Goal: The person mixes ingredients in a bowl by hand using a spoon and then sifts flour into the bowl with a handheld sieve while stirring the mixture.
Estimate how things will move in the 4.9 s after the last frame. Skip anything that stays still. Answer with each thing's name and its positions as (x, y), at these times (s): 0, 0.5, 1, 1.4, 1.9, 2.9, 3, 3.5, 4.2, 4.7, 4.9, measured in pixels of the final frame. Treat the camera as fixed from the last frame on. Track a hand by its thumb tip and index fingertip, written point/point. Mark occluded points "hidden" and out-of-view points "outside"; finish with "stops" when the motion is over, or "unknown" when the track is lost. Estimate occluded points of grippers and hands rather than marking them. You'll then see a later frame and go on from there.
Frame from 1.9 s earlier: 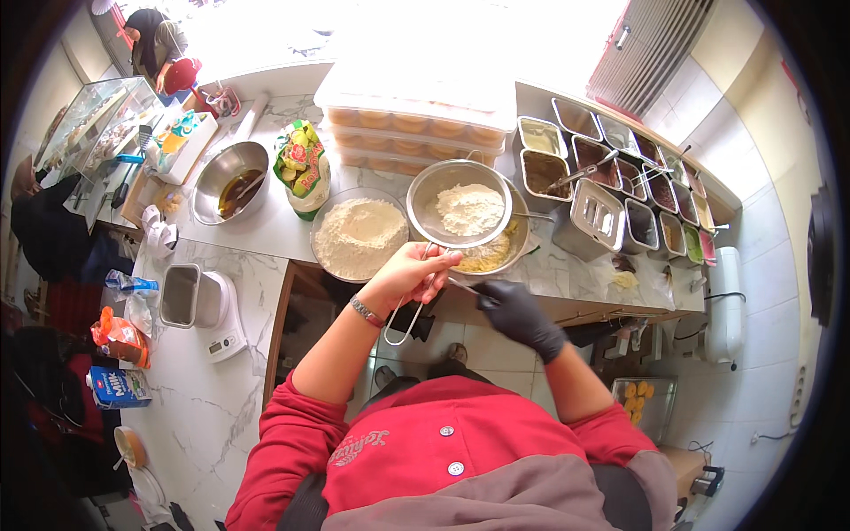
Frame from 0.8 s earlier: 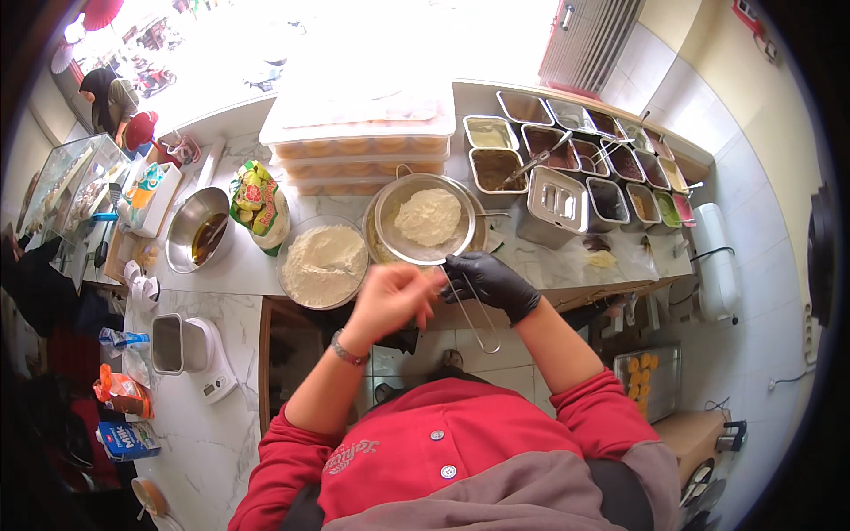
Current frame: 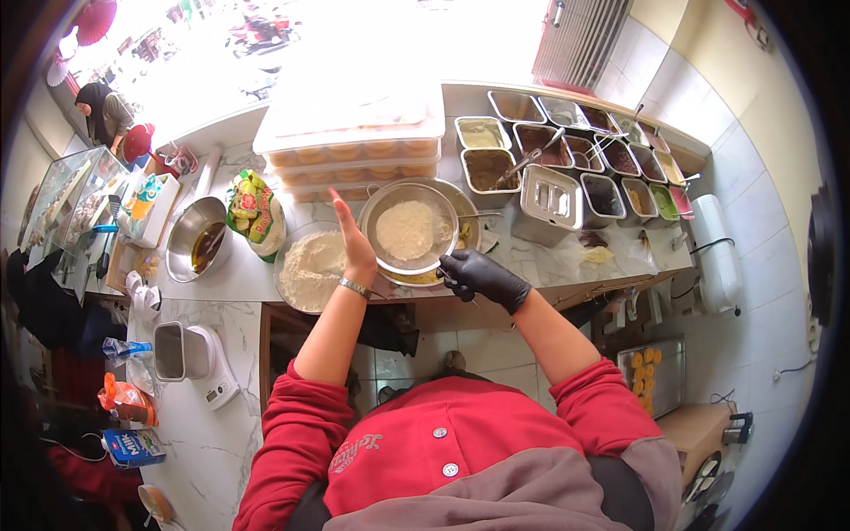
metal mesh sieve with wire handle: (410, 227) (414, 221) (413, 211) (417, 207) (418, 206) (415, 210) (417, 205) (413, 216) (408, 224) stops
left hand: (334, 203)/(333, 189) (335, 206)/(331, 192) (321, 209)/(323, 197) (318, 219)/(321, 203) (332, 268)/(346, 230) unknown
right hand: (443, 254)/(444, 272) (443, 250)/(444, 267) (442, 243)/(440, 261) (446, 237)/(444, 256) (454, 235)/(451, 256) (448, 238)/(448, 256) (447, 240)/(447, 258) (450, 242)/(451, 262) (448, 244)/(448, 266) stops

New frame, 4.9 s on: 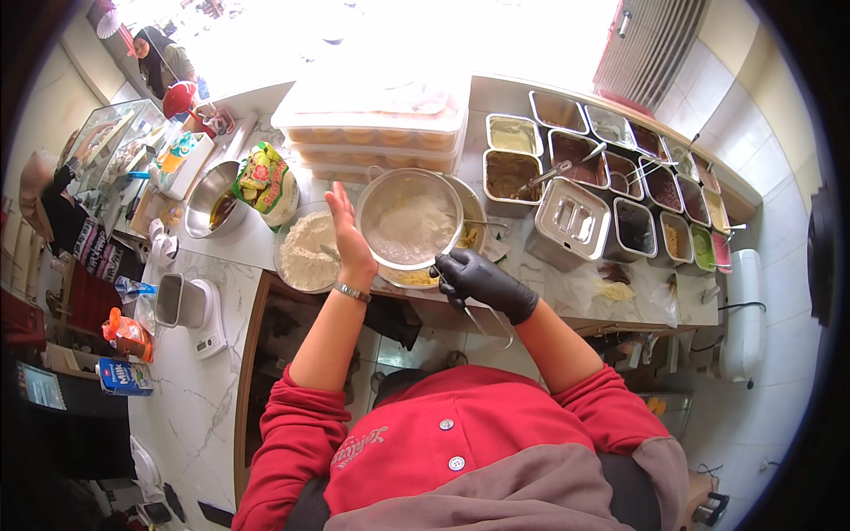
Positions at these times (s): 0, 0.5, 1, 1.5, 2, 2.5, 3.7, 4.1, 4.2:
metal mesh sieve with wire handle: (409, 219) (406, 218) (386, 194) (371, 190) (370, 188) (367, 188) (370, 201) (369, 215) (372, 216)
batter-coated metal mixing spoon: (483, 222) (483, 222) (472, 229) (440, 225) (450, 244) (437, 224) (430, 237) (443, 230) (442, 230)
left hand: (325, 196)/(337, 184) (419, 250)/(439, 254) (378, 234)/(389, 252) (359, 230)/(364, 252) (355, 227)/(375, 242) (354, 228)/(372, 244) (361, 242)/(382, 256) (365, 255)/(383, 272) (368, 257)/(386, 275)
right hand: (443, 251)/(438, 271) (432, 262)/(427, 274) (492, 233)/(493, 231) (459, 231)/(458, 225) (483, 251)/(483, 250) (456, 234)/(458, 234) (458, 254)/(461, 253) (466, 245)/(468, 243) (465, 245)/(467, 243)

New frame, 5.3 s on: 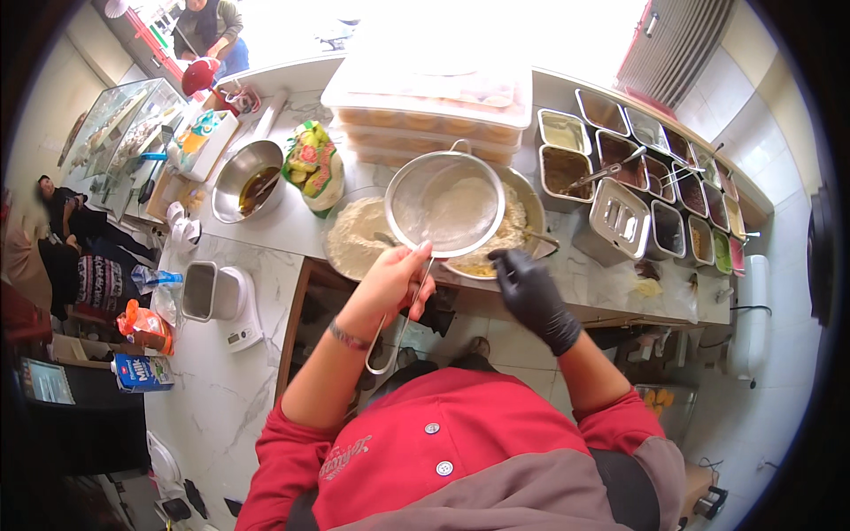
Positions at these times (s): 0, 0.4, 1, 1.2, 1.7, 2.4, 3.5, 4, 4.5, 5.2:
metal mesh sieve with wire handle: (445, 204) (353, 194) (295, 242) (293, 248) (287, 267) (468, 210) (491, 236) (486, 234) (480, 221) (486, 229)
metal tablespoon: (385, 239) (393, 250) (385, 233) (407, 260) (376, 236) (482, 206) (388, 207) (380, 216) (470, 197) (370, 191)
left hand: (427, 243)/(426, 268) (333, 239)/(336, 262) (288, 291)/(293, 301) (289, 298)/(293, 308) (286, 316)/(292, 325) (453, 260)/(457, 267) (474, 289)/(472, 290) (474, 287)/(467, 290) (463, 275)/(463, 273) (471, 283)/(472, 281)
right hand: (495, 266)/(497, 254) (415, 267)/(419, 260) (425, 254)/(428, 252) (433, 262)/(440, 264) (412, 248)/(418, 262) (516, 226)/(521, 229) (408, 203)/(405, 202) (412, 198)/(413, 197) (508, 189)/(509, 191) (407, 183)/(399, 180)

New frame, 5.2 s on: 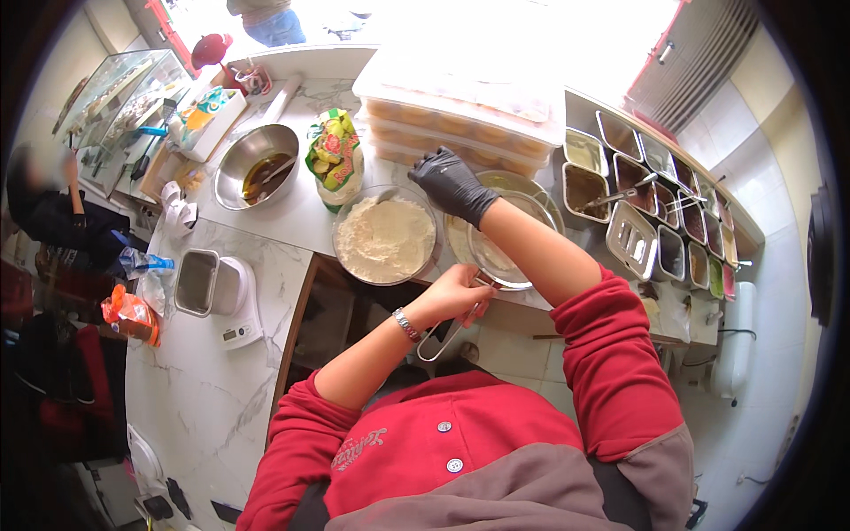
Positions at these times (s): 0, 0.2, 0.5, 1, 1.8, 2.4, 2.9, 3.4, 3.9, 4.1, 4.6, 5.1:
metal tablespoon: (393, 190) (407, 220) (408, 214) (510, 206) (416, 223) (445, 197) (521, 188) (400, 214) (410, 200) (461, 190) (533, 217) (523, 227)
right hand: (431, 186)/(422, 182) (419, 211)/(419, 211) (429, 200)/(429, 202) (541, 201)/(539, 199) (427, 216)/(429, 215) (486, 183)/(479, 182) (560, 195)/(549, 179) (414, 207)/(410, 207) (449, 186)/(438, 188) (509, 183)/(494, 182) (553, 233)/(551, 224) (554, 254)/(552, 246)

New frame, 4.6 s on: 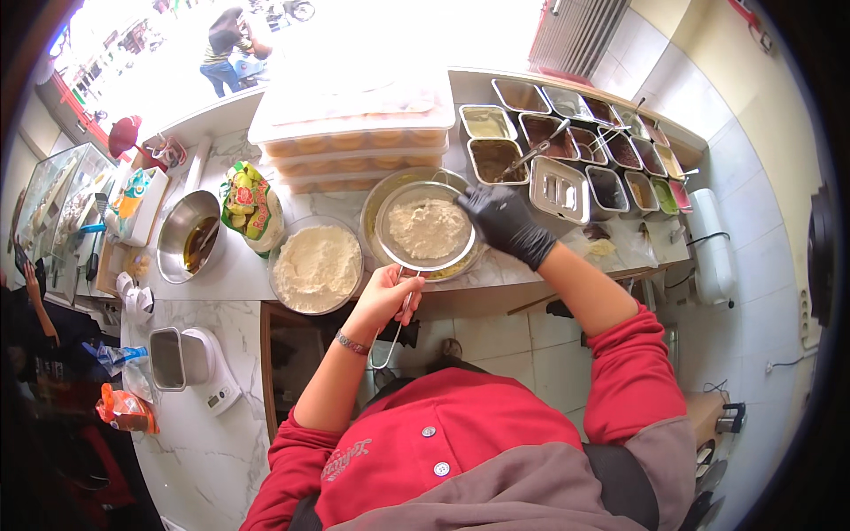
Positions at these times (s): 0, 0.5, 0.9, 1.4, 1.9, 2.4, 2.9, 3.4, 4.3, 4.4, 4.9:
metal mesh sieve with wire handle: (426, 227) (422, 224) (427, 225) (428, 223) (421, 220) (416, 218) (423, 230) (408, 224) (418, 221) (418, 223) (425, 224)
metal tablespoon: (449, 203) (442, 216) (433, 221) (454, 221) (438, 213) (429, 234) (443, 190) (443, 234) (449, 193) (448, 198) (429, 211)
right hand: (474, 211)/(469, 203) (481, 231)/(476, 224) (479, 235)/(474, 227) (486, 227)/(490, 226) (476, 225)/(477, 220) (472, 244)/(471, 241) (485, 202)/(485, 194) (466, 237)/(467, 236) (477, 207)/(479, 204) (479, 209)/(483, 207) (473, 225)/(475, 221)

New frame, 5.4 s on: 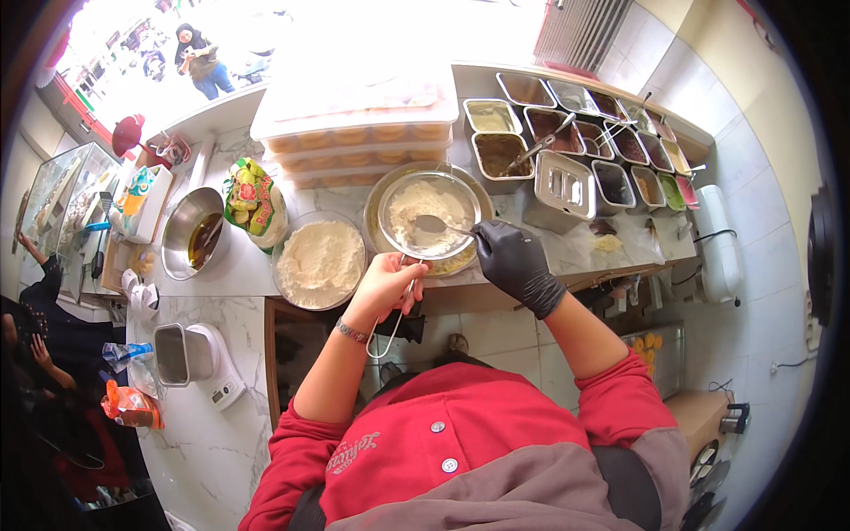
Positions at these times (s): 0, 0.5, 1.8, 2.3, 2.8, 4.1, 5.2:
metal tablespoon: (442, 226) (452, 199) (451, 206) (445, 212) (451, 197) (428, 232) (439, 210)
right hand: (480, 241)/(482, 237) (485, 216)/(487, 213) (485, 216)/(484, 212) (479, 225)/(482, 226) (483, 209)/(488, 205) (468, 240)/(473, 241) (474, 224)/(479, 225)

